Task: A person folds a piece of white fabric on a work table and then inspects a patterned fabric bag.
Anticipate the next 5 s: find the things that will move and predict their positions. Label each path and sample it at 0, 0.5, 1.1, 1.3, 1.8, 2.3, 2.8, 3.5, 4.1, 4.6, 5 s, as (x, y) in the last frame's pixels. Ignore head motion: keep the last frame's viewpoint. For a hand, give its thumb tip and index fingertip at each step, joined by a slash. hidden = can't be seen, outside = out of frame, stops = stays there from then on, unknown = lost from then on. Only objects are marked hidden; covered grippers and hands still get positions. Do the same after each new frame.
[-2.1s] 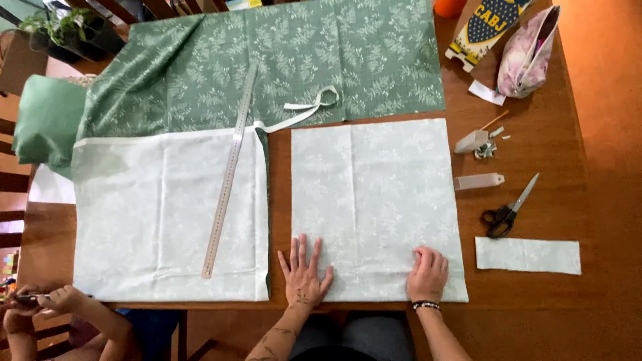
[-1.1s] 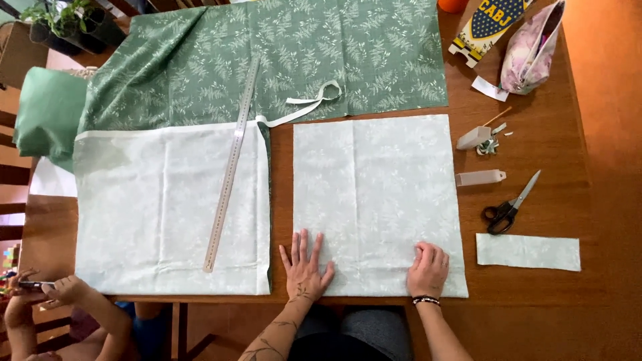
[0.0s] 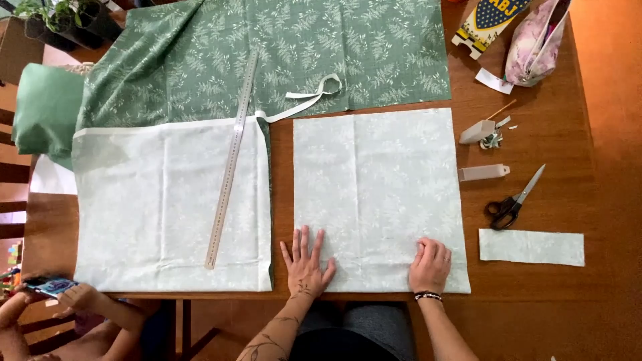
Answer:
left hand: (332, 259)/(321, 230) (332, 258)/(321, 230) (333, 259)/(322, 230) (332, 260)/(322, 231) (329, 262)/(323, 236) (329, 254)/(326, 234) (330, 217)/(312, 198) (330, 272)/(310, 265) (329, 275)/(324, 265) (318, 269)/(326, 278) (320, 213)/(304, 198)
right hand: (422, 246)/(420, 243) (421, 246)/(420, 242) (421, 244)/(419, 241) (422, 245)/(419, 242) (422, 245)/(423, 245) (422, 242)/(423, 239) (416, 246)/(421, 237) (334, 143)/(325, 146) (325, 133)/(323, 141) (309, 109)/(318, 109) (398, 200)/(402, 198)

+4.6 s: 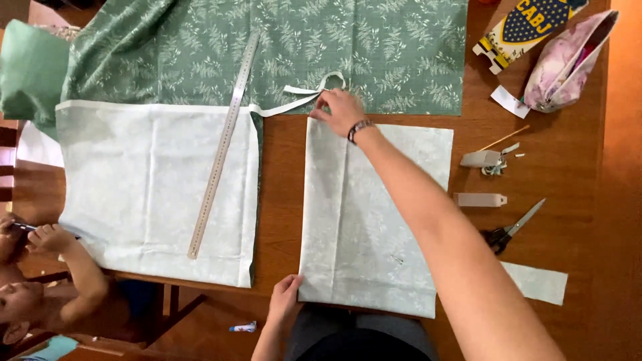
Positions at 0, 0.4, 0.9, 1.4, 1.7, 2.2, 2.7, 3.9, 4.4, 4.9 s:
left hand: (300, 276)/(307, 285) (306, 223)/(292, 205) (323, 154)/(321, 155) (314, 166)/(314, 162) (312, 204)/(302, 186) (316, 272)/(327, 223) (334, 320)/(335, 274) (345, 193)/(348, 188) (337, 186)/(341, 185) (339, 180)/(339, 182)
right hand: (308, 112)/(317, 112) (388, 220)/(393, 217) (407, 225)/(424, 204) (407, 226)/(425, 204) (405, 224)/(424, 204) (420, 231)/(429, 216) (385, 190)/(379, 172) (233, 337)/(227, 312) (234, 329)/(224, 300) outside

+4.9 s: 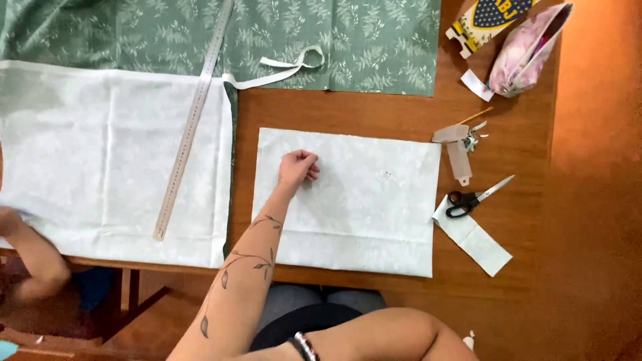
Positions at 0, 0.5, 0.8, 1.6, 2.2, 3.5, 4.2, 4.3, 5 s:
white leaf-print fabric square: (346, 201) (346, 201) (346, 202) (346, 203) (346, 204) (343, 225) (336, 201) stops
left hand: (316, 157)/(316, 160) (293, 199)/(297, 191) (247, 251)/(245, 238) (251, 256)/(247, 243) (250, 251)/(246, 240) (249, 257)/(244, 246) (280, 236)/(282, 212) (282, 237)/(283, 213) (279, 229)/(281, 214)
right hand: outside (366, 263)/(367, 250) (432, 269)/(440, 264) (431, 263)/(432, 266) (428, 260)/(429, 261) (419, 275)/(430, 269) (391, 203)/(395, 192) (390, 184)/(392, 173) (387, 166)/(392, 167)

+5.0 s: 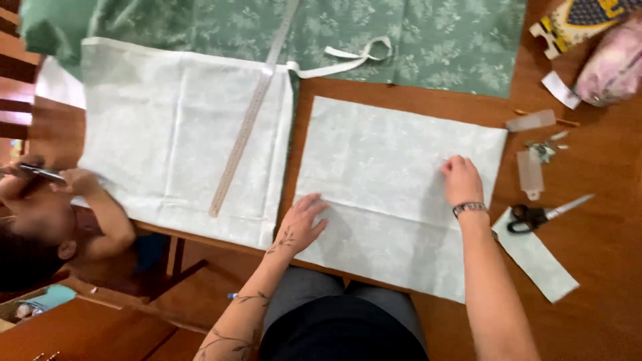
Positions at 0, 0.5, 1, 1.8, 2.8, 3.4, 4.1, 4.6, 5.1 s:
white leaf-print fabric square: (395, 196) (395, 196) (385, 192) (387, 188) (380, 188) (384, 197) (390, 203) stops
left hand: (325, 221)/(329, 206) (301, 159)/(306, 153) (292, 214)/(301, 192) (292, 215)/(301, 196) (292, 217)/(299, 196) (298, 211)/(300, 195) (364, 246)/(356, 210) (360, 257)/(349, 222) (329, 279)/(324, 252)
right hand: (442, 169)/(448, 172) (344, 196)/(346, 193) (296, 213)/(300, 213) (294, 211)/(299, 212) (297, 202)/(305, 208) (309, 229)/(307, 232) (444, 199)/(447, 197) (431, 162)/(437, 161) (437, 164)/(444, 163)

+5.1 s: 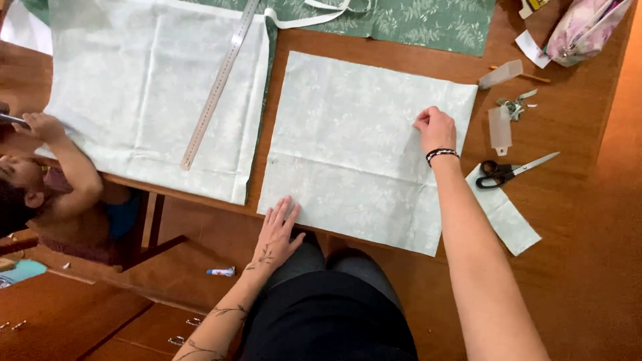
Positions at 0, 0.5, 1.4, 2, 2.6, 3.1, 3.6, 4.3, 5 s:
white leaf-print fabric square: (365, 150) (365, 150) (363, 148) (365, 147) (364, 148) (373, 139) stops
translucent plastic pin case: (501, 74) (501, 74) (501, 74) (501, 74) (501, 74) (501, 74) (457, 121) (356, 183) (343, 166)
left hand: (303, 233)/(299, 206) (304, 236)/(303, 220) (307, 238)/(303, 221) (299, 235)/(298, 220) (290, 233)/(293, 220) (348, 234)/(351, 205) (365, 201)/(355, 173) (346, 184)/(362, 178) (347, 176)/(351, 159)
right hand: (414, 123)/(421, 121) (366, 160)/(366, 161) (314, 221)/(317, 219) (312, 218)/(313, 217) (314, 216)/(322, 212) (480, 112)/(499, 101) (443, 118)/(459, 108) (365, 185)/(366, 179) (388, 184)/(391, 181)

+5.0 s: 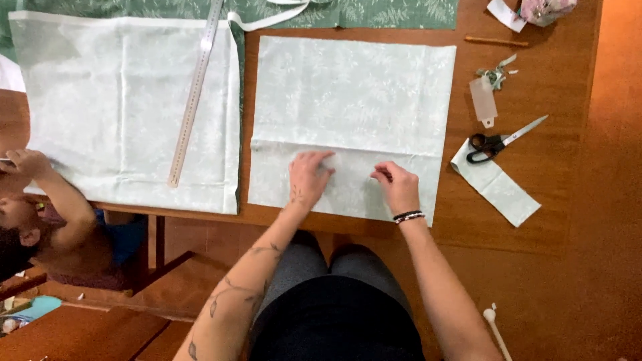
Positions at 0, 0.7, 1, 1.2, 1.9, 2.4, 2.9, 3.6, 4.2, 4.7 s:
translucent plastic pin case: (326, 161) (316, 157) (316, 157) (316, 157) (316, 157) (316, 157) (319, 157) (353, 186) (348, 193) (343, 184)
left hand: (331, 171)/(333, 154) (362, 235)/(366, 218) (360, 235)/(361, 214) (362, 235)/(362, 215) (356, 232)/(361, 214) (347, 233)/(356, 215) (322, 168)/(327, 151) (362, 197)/(354, 176) (357, 200)/(363, 183) (347, 195)/(352, 175)
right hand: (373, 174)/(376, 170) (383, 213)/(384, 211) (383, 216)/(382, 214) (378, 216)/(379, 213) (369, 210)/(375, 207) (381, 211)/(393, 206) (357, 194)/(361, 194) (360, 193)/(359, 183) (451, 186)/(462, 185) (523, 199)/(536, 202)

